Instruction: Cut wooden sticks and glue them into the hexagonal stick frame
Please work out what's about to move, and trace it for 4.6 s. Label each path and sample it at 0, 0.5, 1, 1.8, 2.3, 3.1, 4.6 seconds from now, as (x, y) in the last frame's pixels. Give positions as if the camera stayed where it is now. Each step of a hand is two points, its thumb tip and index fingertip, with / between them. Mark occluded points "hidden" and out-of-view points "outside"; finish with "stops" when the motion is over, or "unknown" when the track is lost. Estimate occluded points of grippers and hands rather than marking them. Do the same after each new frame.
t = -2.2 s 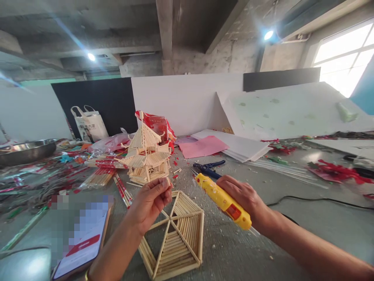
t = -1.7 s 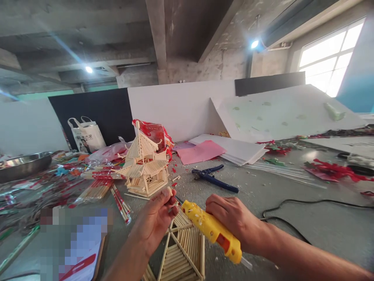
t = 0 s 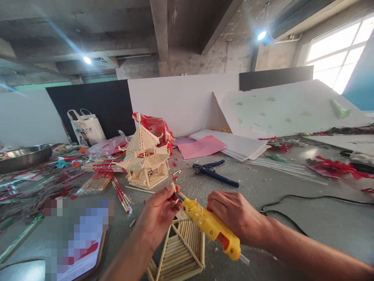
yellow hot glue gun: (212, 226) (238, 161) (233, 170) (231, 170) (231, 171) (230, 173) (232, 174)
short wooden stick piece: (174, 187) (174, 204) (175, 228) stops
left hand: (173, 188)/(174, 188) (176, 207)/(175, 207) (171, 230)/(173, 234) (172, 229)/(171, 236) (172, 229)/(171, 236) (172, 230)/(167, 229) (175, 228)/(167, 230)
right hand: (211, 215)/(213, 219) (242, 168)/(244, 166) (236, 175)/(239, 174) (230, 175)/(239, 176) (230, 177)/(237, 176) (230, 178)/(238, 177) (232, 180)/(239, 179)

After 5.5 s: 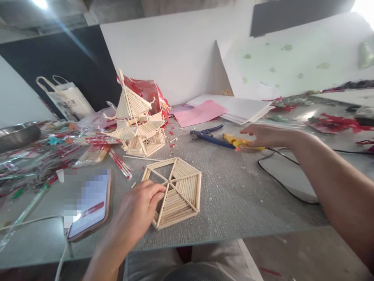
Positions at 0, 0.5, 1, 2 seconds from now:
left hand: (161, 192)/(166, 193) (160, 200)/(166, 202) stops
right hand: (242, 138)/(240, 132) (171, 186)/(173, 191) (171, 187)/(175, 192) (178, 189)/(171, 190)

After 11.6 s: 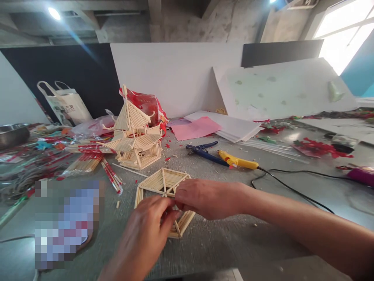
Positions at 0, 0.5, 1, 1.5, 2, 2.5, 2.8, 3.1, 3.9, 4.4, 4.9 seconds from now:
long wooden stick: (130, 170) (130, 170) (130, 170) (166, 165) (171, 181) (180, 178) (189, 157) (183, 146) (173, 152) (186, 182) (182, 200)
left hand: (172, 210)/(175, 209) (160, 215)/(165, 208) unknown
right hand: (188, 206)/(185, 212) (185, 175)/(184, 179) (140, 175)/(142, 172) (177, 169)/(180, 170) (195, 198)/(199, 203) (198, 173)/(200, 178) (200, 158)/(199, 158) (206, 147)/(207, 136) (215, 132)/(223, 145) (206, 148)/(202, 147) (201, 193)/(195, 192)

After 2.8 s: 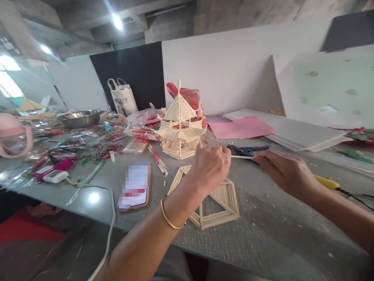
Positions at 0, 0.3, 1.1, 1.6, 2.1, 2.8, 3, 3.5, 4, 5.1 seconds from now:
long wooden stick: (241, 157) (235, 144) (225, 149) (235, 182) (228, 199) (229, 202) (229, 202) (228, 203) (228, 203) (230, 207)
left hand: (223, 157)/(224, 160) (221, 157)/(219, 164) (227, 156)/(231, 162) (236, 191)/(232, 193) (232, 206)/(226, 204) (230, 210)/(223, 207) (228, 209)/(220, 208) (224, 207)/(219, 208) (222, 209)/(216, 209) (221, 208)/(213, 213)
right hand: (258, 160)/(254, 160) (268, 149)/(270, 138) (286, 134)/(294, 151) (271, 150)/(261, 149) (258, 197)/(248, 194) (256, 195)/(251, 194) (255, 195)/(252, 195) (253, 197)/(251, 197) (253, 199)/(250, 198) (255, 204)/(253, 203)

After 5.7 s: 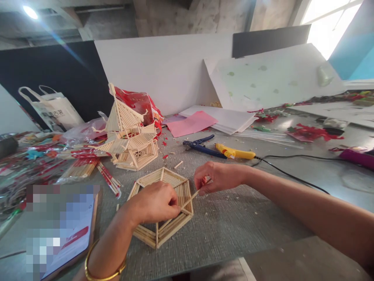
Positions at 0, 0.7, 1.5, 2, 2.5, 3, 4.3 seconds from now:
blue-handled cutters: (201, 146) (201, 146) (201, 146) (201, 146) (201, 151) (201, 158) (190, 169)
long wooden stick: (186, 204) (188, 198) (190, 170) (176, 142) (166, 130) (162, 133) (176, 145)
left hand: (174, 209)/(169, 219) (175, 204)/(176, 213) (175, 176)/(171, 182) (159, 157)/(154, 164) (151, 153)/(149, 158) (151, 153)/(149, 161) (163, 162)/(165, 165)
right hand: (203, 195)/(201, 195) (204, 190)/(204, 189) (209, 160)/(205, 159) (209, 155)/(206, 146) unknown

